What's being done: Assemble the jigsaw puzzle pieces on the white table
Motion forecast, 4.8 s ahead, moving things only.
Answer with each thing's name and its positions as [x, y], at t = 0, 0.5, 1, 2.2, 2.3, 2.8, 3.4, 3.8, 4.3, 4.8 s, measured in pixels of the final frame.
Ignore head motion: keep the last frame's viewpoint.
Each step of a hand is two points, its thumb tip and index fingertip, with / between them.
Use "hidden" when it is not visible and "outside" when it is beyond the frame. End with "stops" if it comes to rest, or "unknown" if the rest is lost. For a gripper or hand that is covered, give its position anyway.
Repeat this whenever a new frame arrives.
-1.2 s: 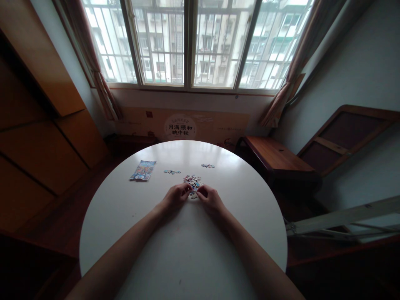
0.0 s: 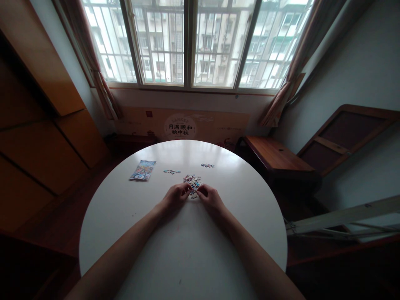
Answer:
small jigsaw puzzle piece: [197, 191] [198, 189] [198, 190] [222, 181] [222, 181] [221, 175] [217, 167] stops
right hand: [198, 192]/[197, 193] [199, 191]/[198, 192] [199, 191]/[197, 192] [225, 184]/[224, 185] [225, 184]/[224, 184] [216, 183]/[221, 178] [210, 174]/[218, 169] stops

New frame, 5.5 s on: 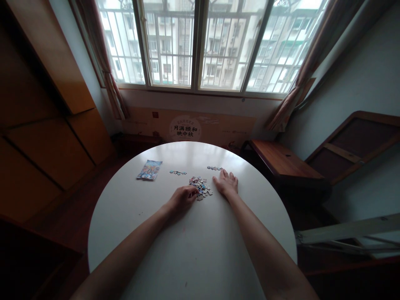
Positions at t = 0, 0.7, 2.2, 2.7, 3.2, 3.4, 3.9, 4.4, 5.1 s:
right hand: [215, 177]/[222, 170] [215, 177]/[222, 170] [215, 177]/[223, 170] [217, 176]/[216, 175] [211, 185]/[209, 183] [210, 187]/[208, 186] [204, 192]/[205, 189] [205, 192]/[205, 191] [203, 192]/[203, 198]

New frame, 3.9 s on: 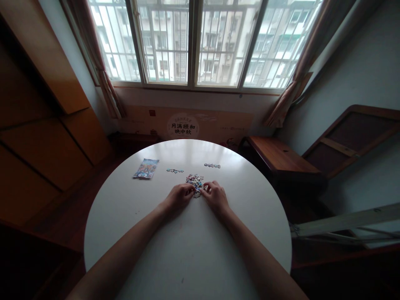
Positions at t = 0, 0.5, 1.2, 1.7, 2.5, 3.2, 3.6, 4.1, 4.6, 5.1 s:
left hand: [193, 193]/[196, 193] [193, 193]/[196, 193] [194, 193]/[199, 186] [196, 195]/[203, 188] [196, 194]/[202, 188] [195, 192]/[197, 189] [195, 193]/[197, 192] [193, 190]/[195, 190] stops
right hand: [202, 189]/[203, 186] [202, 189]/[203, 188] [201, 189]/[201, 195] [201, 190]/[202, 194] [200, 189]/[201, 194] [198, 191]/[198, 194] [200, 189]/[200, 193] [201, 187]/[200, 189] stops

